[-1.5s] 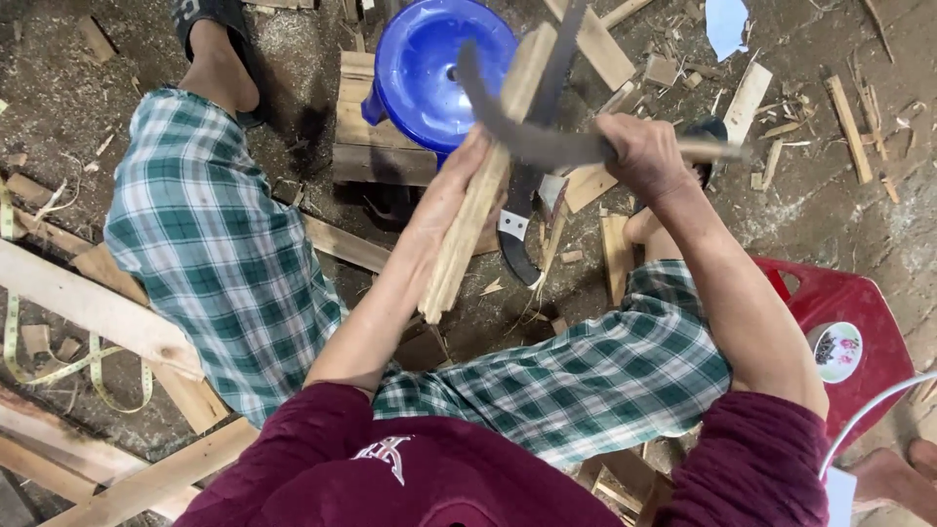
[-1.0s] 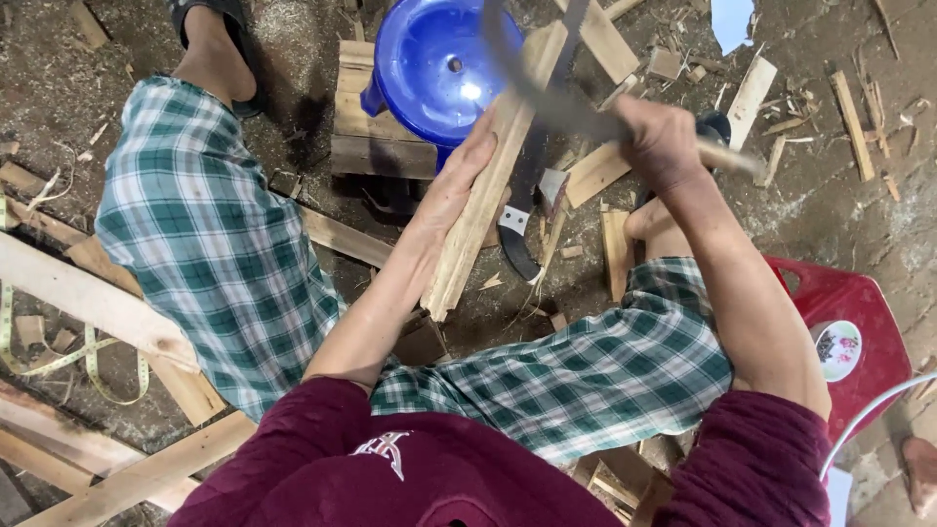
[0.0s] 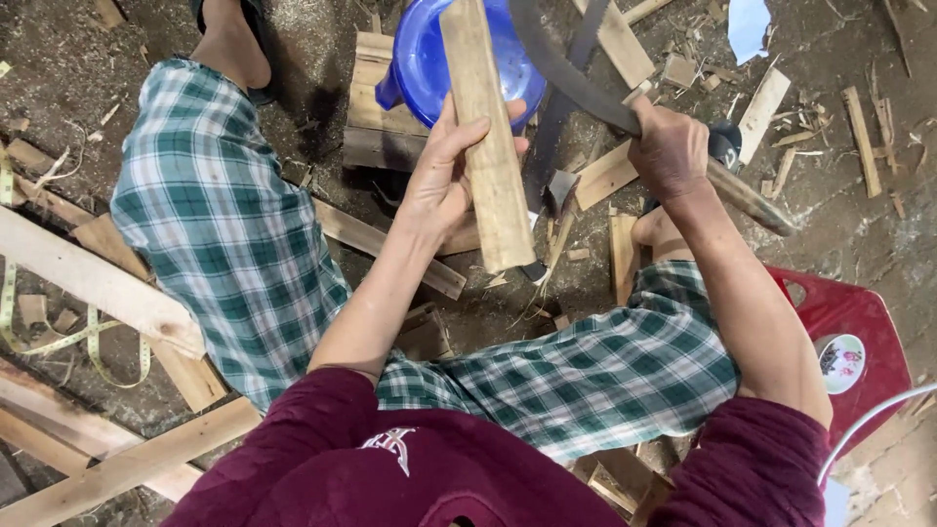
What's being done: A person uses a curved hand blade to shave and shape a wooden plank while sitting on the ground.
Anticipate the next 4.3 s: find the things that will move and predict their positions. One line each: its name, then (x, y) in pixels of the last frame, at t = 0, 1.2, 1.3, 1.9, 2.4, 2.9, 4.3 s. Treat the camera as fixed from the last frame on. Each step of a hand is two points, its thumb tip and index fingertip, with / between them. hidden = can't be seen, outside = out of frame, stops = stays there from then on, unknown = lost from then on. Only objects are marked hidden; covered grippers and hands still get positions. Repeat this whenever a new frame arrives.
short wooden plank: (488, 135) (498, 147) (498, 144) (505, 148) (492, 144) (475, 89) (508, 147)
curved blade with wooden handle: (622, 117) (594, 130) (606, 114) (629, 96) (629, 79) (626, 64) (602, 149)
left hand: (487, 126)/(482, 70) (500, 131)/(490, 78) (504, 132)/(488, 70) (508, 139)/(501, 76) (487, 111)/(494, 73) (471, 96)/(477, 73) (498, 131)/(514, 109)
right hand: (640, 119)/(640, 119) (607, 109)/(615, 138) (622, 100)/(621, 130) (635, 89)/(624, 100) (626, 89)/(626, 86) (630, 82)/(636, 84) (623, 154)/(624, 134)

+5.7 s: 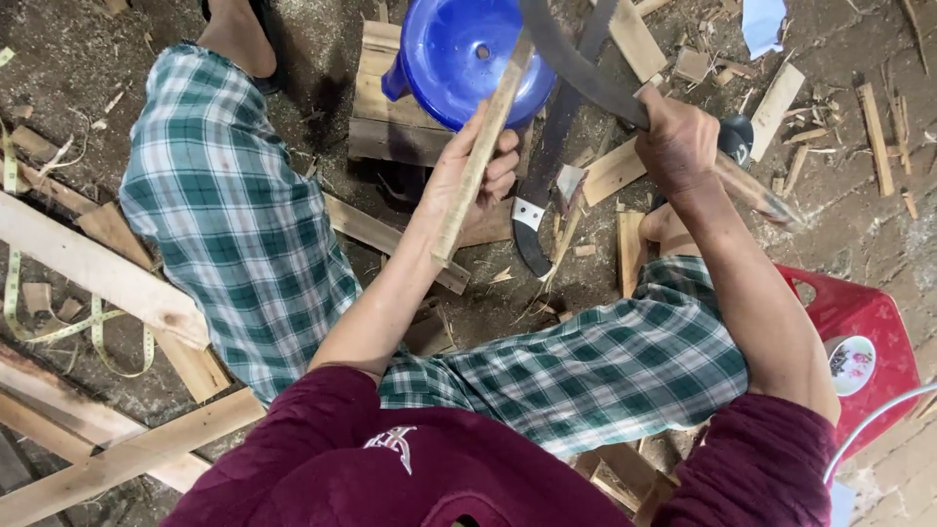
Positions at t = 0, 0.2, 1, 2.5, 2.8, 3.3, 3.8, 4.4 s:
short wooden plank: (483, 143) (490, 134) (494, 126) (490, 111) (507, 111) (532, 123) (533, 111) (527, 115)
curved blade with wooden handle: (627, 108) (639, 106) (621, 122) (576, 180) (607, 135) (614, 138) (637, 110) (654, 43)
left hand: (484, 111)/(502, 85) (482, 108)/(494, 76) (481, 104)/(505, 102) (473, 85)/(498, 62) (498, 99)/(499, 80) (507, 107)/(523, 99) (513, 92)/(527, 51) (505, 94)/(526, 30)
right hand: (651, 101)/(647, 105) (654, 110)/(642, 107) (644, 128)/(641, 128) (599, 168)/(588, 157) (628, 144)/(622, 126) (630, 134)/(626, 122) (646, 94)/(641, 84) (672, 74)/(671, 51)

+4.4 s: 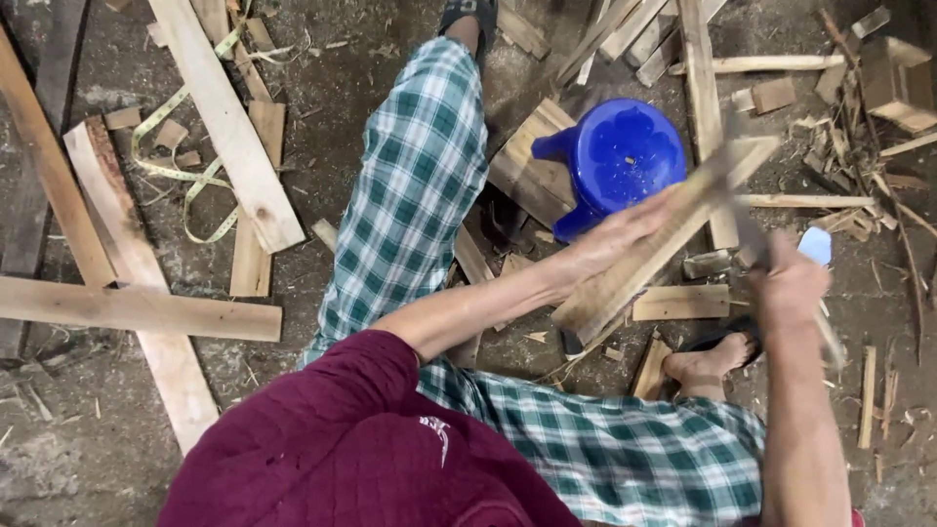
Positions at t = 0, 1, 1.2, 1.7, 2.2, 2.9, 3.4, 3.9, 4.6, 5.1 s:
short wooden plank: (662, 237) (641, 217) (643, 228) (646, 240) (649, 240) (656, 265) (669, 278) (636, 252) (617, 220) (595, 201)
curved blade with wooden handle: (753, 243) (700, 276) (694, 288) (703, 288) (713, 284) (700, 304) (771, 287) (704, 305) (800, 331) (644, 361)
left hand: (666, 213)/(689, 180) (626, 213)/(643, 171) (643, 220)/(662, 187) (649, 217)/(667, 190) (649, 216)/(667, 183) (655, 250)/(672, 228) (666, 270)/(675, 235) (644, 229)/(648, 248) (641, 205)/(630, 148) (615, 214)/(628, 148)
right hand: (756, 273)/(765, 256) (709, 250)/(717, 257) (704, 260)/(712, 267) (718, 257)/(727, 274) (716, 254)/(732, 271) (724, 297)/(725, 303) (782, 300)/(778, 265) (725, 284)/(727, 296) (838, 316)/(820, 318) (634, 368)/(667, 366)

